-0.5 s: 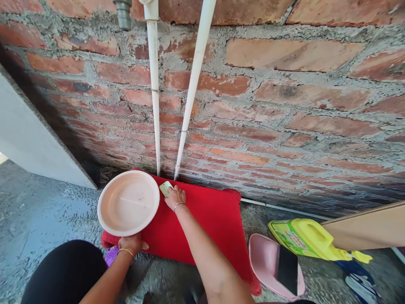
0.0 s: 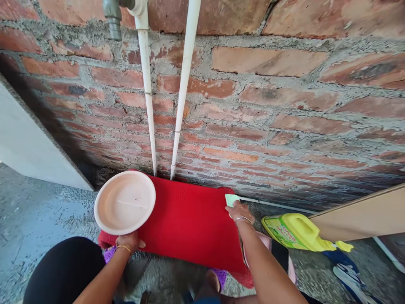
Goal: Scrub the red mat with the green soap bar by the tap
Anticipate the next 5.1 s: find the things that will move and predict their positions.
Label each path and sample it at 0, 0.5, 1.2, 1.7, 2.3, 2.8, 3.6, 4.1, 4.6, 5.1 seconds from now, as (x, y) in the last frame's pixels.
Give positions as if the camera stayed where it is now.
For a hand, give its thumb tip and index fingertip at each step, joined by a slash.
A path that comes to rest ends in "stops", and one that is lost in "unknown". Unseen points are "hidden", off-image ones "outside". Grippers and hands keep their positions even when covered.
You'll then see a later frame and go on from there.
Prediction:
light green soap bar: (232, 201) (164, 232) (202, 241) (223, 254) (192, 242) (184, 243) (183, 248) (175, 197) (168, 191) (176, 189)
left hand: (141, 244)/(136, 225) (141, 247)/(137, 228) (141, 248)/(135, 236) (143, 246)/(136, 232) (143, 257)/(143, 241) (147, 274)/(151, 246) (177, 260)/(173, 236) (176, 202)/(168, 190) (173, 195)/(164, 187) (181, 194)/(172, 187)
right hand: (225, 204)/(231, 203) (164, 245)/(166, 236) (197, 251)/(203, 247) (219, 264)/(222, 260) (190, 254)/(192, 248) (188, 261)/(187, 242) (210, 252)/(207, 242) (212, 250)/(202, 242) (212, 249)/(202, 240) (218, 240)/(211, 232)

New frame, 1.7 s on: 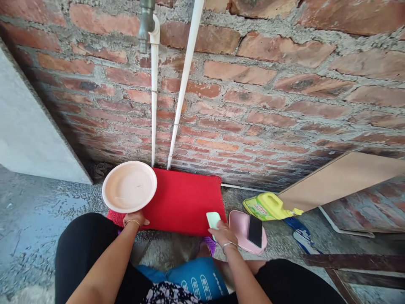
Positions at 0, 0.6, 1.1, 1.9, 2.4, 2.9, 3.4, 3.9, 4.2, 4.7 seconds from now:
light green soap bar: (214, 221) (189, 215) (184, 215) (183, 220) (174, 181) (167, 177) (174, 176) (187, 185) (187, 190) (174, 197)
left hand: (148, 223)/(140, 214) (150, 229)/(148, 219) (156, 238)/(157, 219) (178, 228)/(174, 212) (175, 185)/(167, 176) (171, 180)/(164, 174) (179, 179)/(170, 174) (191, 190)/(183, 181) (191, 196)/(183, 188) (179, 200)/(171, 193)
right hand: (211, 228)/(213, 226) (188, 223)/(190, 219) (187, 227)/(186, 215) (206, 210)/(203, 205) (206, 213)/(199, 210) (206, 213)/(198, 209) (210, 206)/(205, 202) (210, 199)/(207, 199) (210, 195)/(208, 194) (208, 196)/(205, 195)

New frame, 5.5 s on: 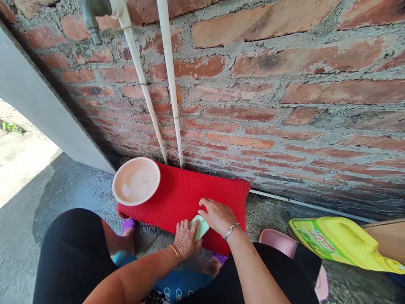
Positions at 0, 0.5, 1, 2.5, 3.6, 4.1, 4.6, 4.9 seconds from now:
light green soap bar: (199, 227) (187, 231) (181, 231) (185, 192) (180, 233) (183, 217) (242, 240) (192, 228)
left hand: (198, 238)/(195, 219) (187, 241)/(184, 223) (180, 240)/(177, 222) (191, 199)/(184, 190) (176, 243)/(183, 223) (154, 218)/(150, 211) (154, 225)/(152, 210) (153, 224)/(152, 211)
right hand: (201, 210)/(200, 207) (201, 214)/(199, 209) (202, 217)/(201, 211) (225, 208)/(223, 203) (183, 246)/(180, 222) (185, 231)/(188, 211) (231, 239)/(244, 231) (190, 240)/(198, 222)

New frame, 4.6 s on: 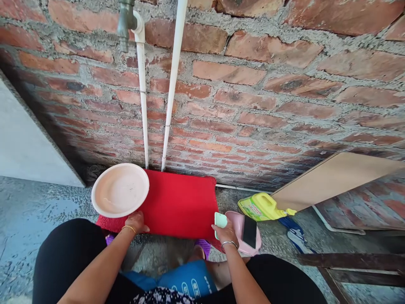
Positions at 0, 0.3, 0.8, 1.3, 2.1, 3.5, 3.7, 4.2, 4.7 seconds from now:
light green soap bar: (220, 221) (184, 224) (201, 213) (208, 207) (220, 203) hidden (183, 180) (185, 172) (177, 174)
right hand: (214, 223)/(220, 215) (184, 234)/(187, 217) (199, 220)/(205, 212) (205, 210)/(210, 206) (215, 203)/(222, 203) unknown

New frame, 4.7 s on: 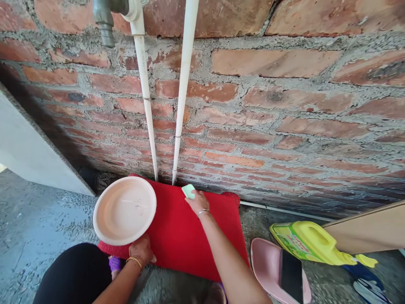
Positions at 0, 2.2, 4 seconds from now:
light green soap bar: (189, 192) (233, 205) (246, 222)
right hand: (187, 198)/(192, 193) (232, 215)/(235, 208) (231, 219)/(236, 218)

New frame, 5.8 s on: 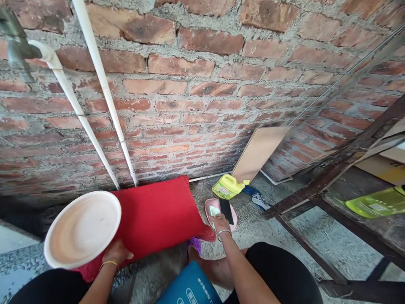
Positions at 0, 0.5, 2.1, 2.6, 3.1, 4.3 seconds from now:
light green soap bar: (215, 212) (205, 214) (147, 243) (163, 236) (177, 229) (166, 222)
right hand: (210, 217)/(214, 217) (195, 217)/(197, 217) (152, 257)/(152, 245) unknown

